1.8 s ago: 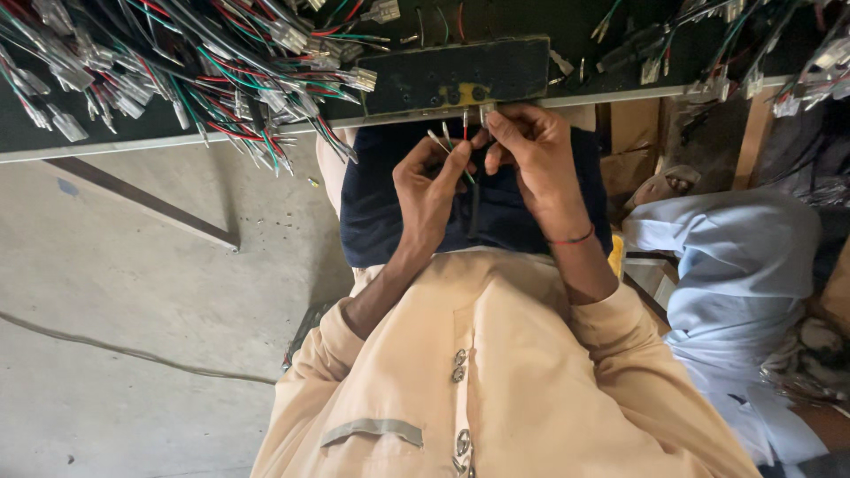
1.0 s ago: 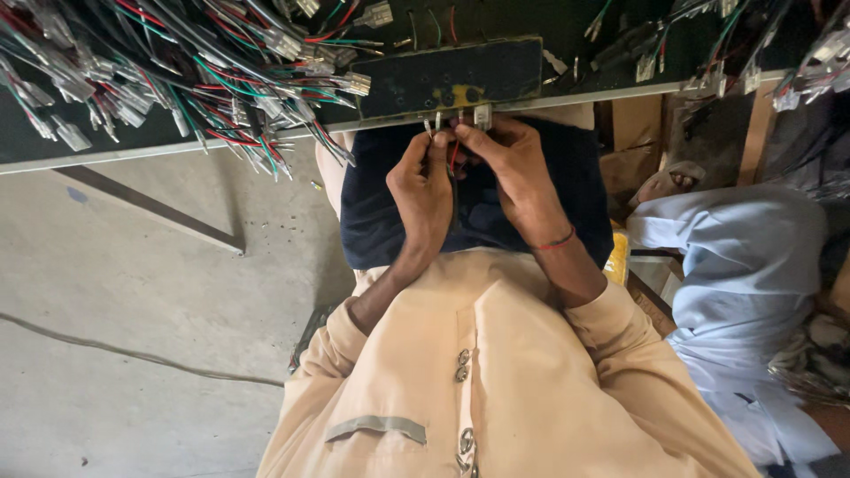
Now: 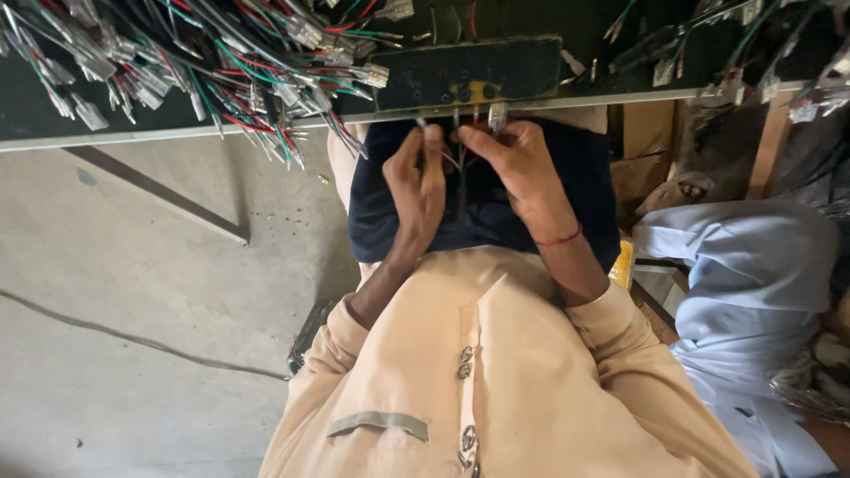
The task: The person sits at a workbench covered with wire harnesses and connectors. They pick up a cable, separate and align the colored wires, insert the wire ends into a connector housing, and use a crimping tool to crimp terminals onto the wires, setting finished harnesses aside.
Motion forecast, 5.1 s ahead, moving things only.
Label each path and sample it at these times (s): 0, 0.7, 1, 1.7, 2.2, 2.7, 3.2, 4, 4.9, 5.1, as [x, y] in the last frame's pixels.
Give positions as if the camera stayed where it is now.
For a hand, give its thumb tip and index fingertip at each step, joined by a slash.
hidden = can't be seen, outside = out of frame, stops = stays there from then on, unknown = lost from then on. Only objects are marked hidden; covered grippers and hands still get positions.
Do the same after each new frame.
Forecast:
black ignition switch wire harness: [462, 197] [465, 200] [465, 201] [458, 200] [458, 197] [452, 169] [443, 185] [454, 177] [464, 193] [467, 187]
small keys on a ring: hidden hidden hidden hidden hidden hidden hidden [599, 191] [608, 204] [618, 199]
left hand: [436, 121]/[440, 150] [450, 122]/[452, 154] [449, 125]/[448, 155] [448, 109]/[454, 137] [442, 117]/[450, 122] [448, 99]/[455, 103] [552, 214]/[569, 144] [577, 198]/[560, 185] [581, 204]/[565, 195] [594, 182]/[563, 181]
right hand: [456, 125]/[454, 126] [463, 120]/[457, 113] [460, 120]/[455, 114] [459, 115]/[451, 111] [473, 155]/[437, 127] [480, 192]/[441, 167] [545, 188]/[545, 174] [590, 203]/[608, 187] [611, 209]/[616, 195] [840, 151]/outside

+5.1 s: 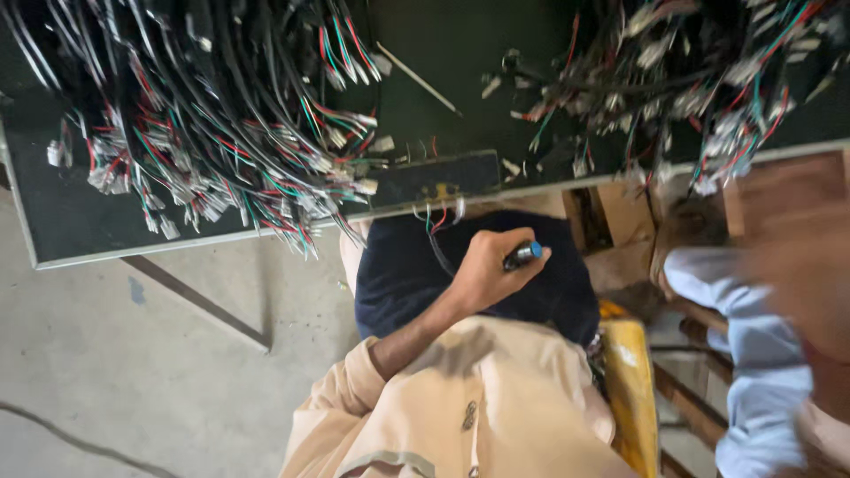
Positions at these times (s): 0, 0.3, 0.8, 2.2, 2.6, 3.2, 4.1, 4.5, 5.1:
black ignition switch wire harness: [449, 270] [450, 268] [446, 261] hidden hidden [217, 87] hidden hidden hidden
small keys on a ring: [565, 265] [564, 250] [534, 262] hidden hidden outside hidden hidden hidden
left hand: [552, 257]/[528, 259] [542, 263]/[533, 254] [523, 266]/[531, 244] [247, 56]/outside [362, 121]/[349, 72] [488, 263]/[496, 255] [469, 251]/[467, 251] [464, 255]/[466, 261] [470, 264]/[462, 244]
right hand: [693, 209]/[701, 194] [574, 242]/[578, 233] [542, 262]/[522, 243] outside unknown

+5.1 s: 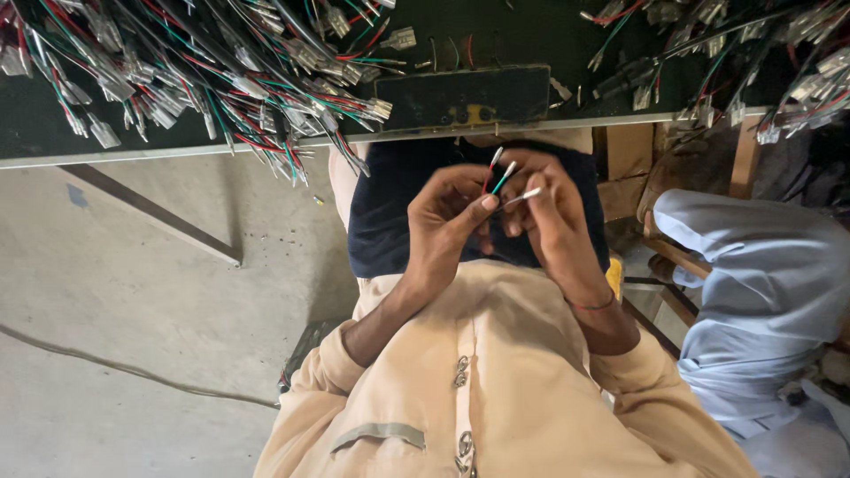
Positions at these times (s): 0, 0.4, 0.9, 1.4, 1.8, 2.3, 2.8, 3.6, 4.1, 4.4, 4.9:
black ignition switch wire harness: [494, 206] [495, 216] [494, 206] [491, 202] [457, 206] [476, 214] [482, 215] [470, 211] [472, 212] [472, 215] [465, 216]
left hand: [490, 203]/[483, 177] [490, 199]/[494, 196] [482, 191]/[488, 180] [491, 196]/[490, 165] [452, 182]/[464, 175] [455, 172]/[457, 174] [464, 166]/[464, 174] [455, 153]/[458, 156] [457, 155]/[451, 158] stops
right hand: [526, 178]/[507, 161] [510, 172]/[512, 176] [511, 181]/[514, 183] [506, 185]/[512, 181] [497, 192]/[493, 166] [486, 140]/[481, 157] [491, 124]/[485, 138] [471, 139]/[464, 142] stops

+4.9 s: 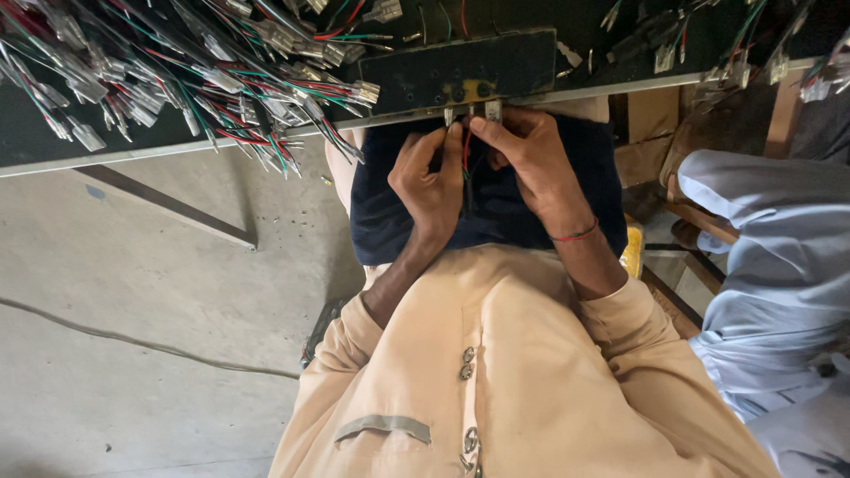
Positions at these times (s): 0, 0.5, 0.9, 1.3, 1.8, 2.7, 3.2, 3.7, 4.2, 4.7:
black ignition switch wire harness: [469, 197] [463, 196] [466, 195] [465, 199] [468, 198] [464, 197] [462, 200] [462, 199] [460, 183] [524, 190]
left hand: [456, 126]/[451, 130] [424, 131]/[426, 138] [438, 122]/[437, 132] [439, 113]/[447, 127] [441, 128]/[454, 133] [433, 124]/[447, 132] [436, 116]/[445, 123] [437, 123]/[445, 130] [432, 113]/[444, 119] [483, 183]/[477, 159]
right hand: [470, 117]/[464, 120] [440, 124]/[447, 125] [447, 120]/[445, 110] [449, 117]/[450, 117] [452, 117]/[451, 113] [449, 119]/[451, 117] [449, 115]/[449, 115] [445, 117]/[447, 115] [460, 159]/[424, 140] [571, 202]/[579, 185]

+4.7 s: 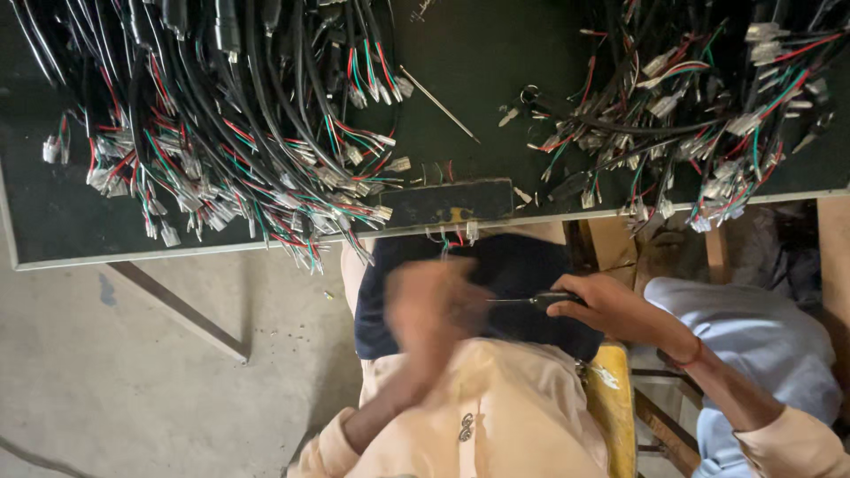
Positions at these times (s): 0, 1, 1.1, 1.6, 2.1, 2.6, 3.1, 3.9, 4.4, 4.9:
black ignition switch wire harness: [505, 301] [448, 280] [446, 279] [448, 280] [447, 285] [427, 277] [370, 274] [253, 103] [253, 103] hidden
black ignition switch wire harness: hidden hidden hidden hidden hidden hidden hidden [655, 106] [502, 300] [486, 259]
small keys on a ring: hidden [563, 304] [567, 294] [568, 302] [570, 313] [535, 283] [438, 181] outside outside hidden
left hand: [468, 286]/[462, 267] [526, 303]/[518, 294] [526, 297]/[519, 288] [543, 295]/[515, 297] [524, 307]/[512, 301] [511, 297]/[511, 273] [371, 261]/[375, 231] [482, 219]/[494, 175] [502, 300]/[506, 278] [487, 264]/[499, 266]
right hand: [544, 311]/[550, 299] [558, 309]/[574, 302] [557, 304]/[573, 302] [693, 248]/[684, 253] [556, 304]/[568, 304] [535, 275]/[529, 266] [396, 319]/[377, 282] [591, 139]/[590, 116] [536, 297]/[521, 265] [541, 259]/[530, 251]

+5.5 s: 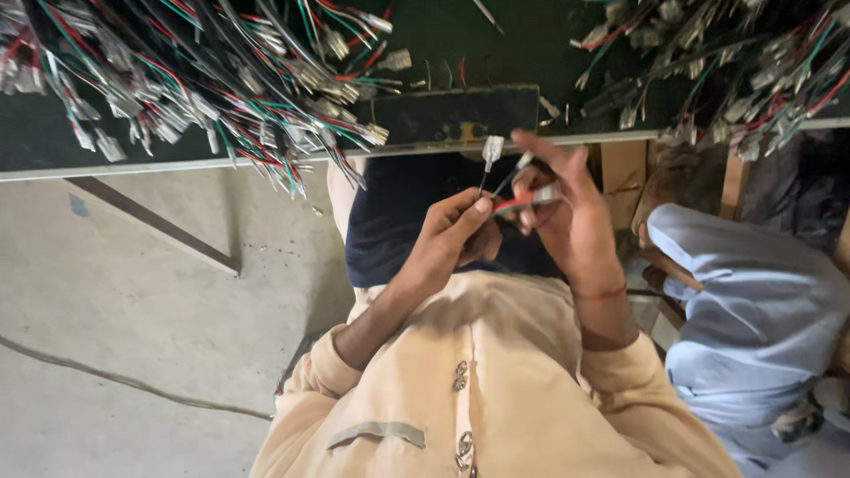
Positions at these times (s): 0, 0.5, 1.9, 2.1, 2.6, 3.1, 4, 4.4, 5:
black ignition switch wire harness: [486, 208] [488, 215] [478, 227] [473, 229] [477, 234] [469, 235] stops
left hand: [479, 197]/[500, 214] [490, 216]/[482, 193] [458, 189]/[474, 178] [463, 186]/[465, 187] [463, 186]/[462, 182] [465, 173]/[460, 178] [469, 158]/[455, 157] stops
right hand: [545, 173]/[511, 157] [504, 184]/[502, 185] [497, 146]/[479, 171] [493, 147]/[479, 173] [491, 151]/[472, 162] [487, 151]/[469, 161] [484, 151]/[455, 158] [488, 152]/[457, 160] [484, 154]/[458, 165]

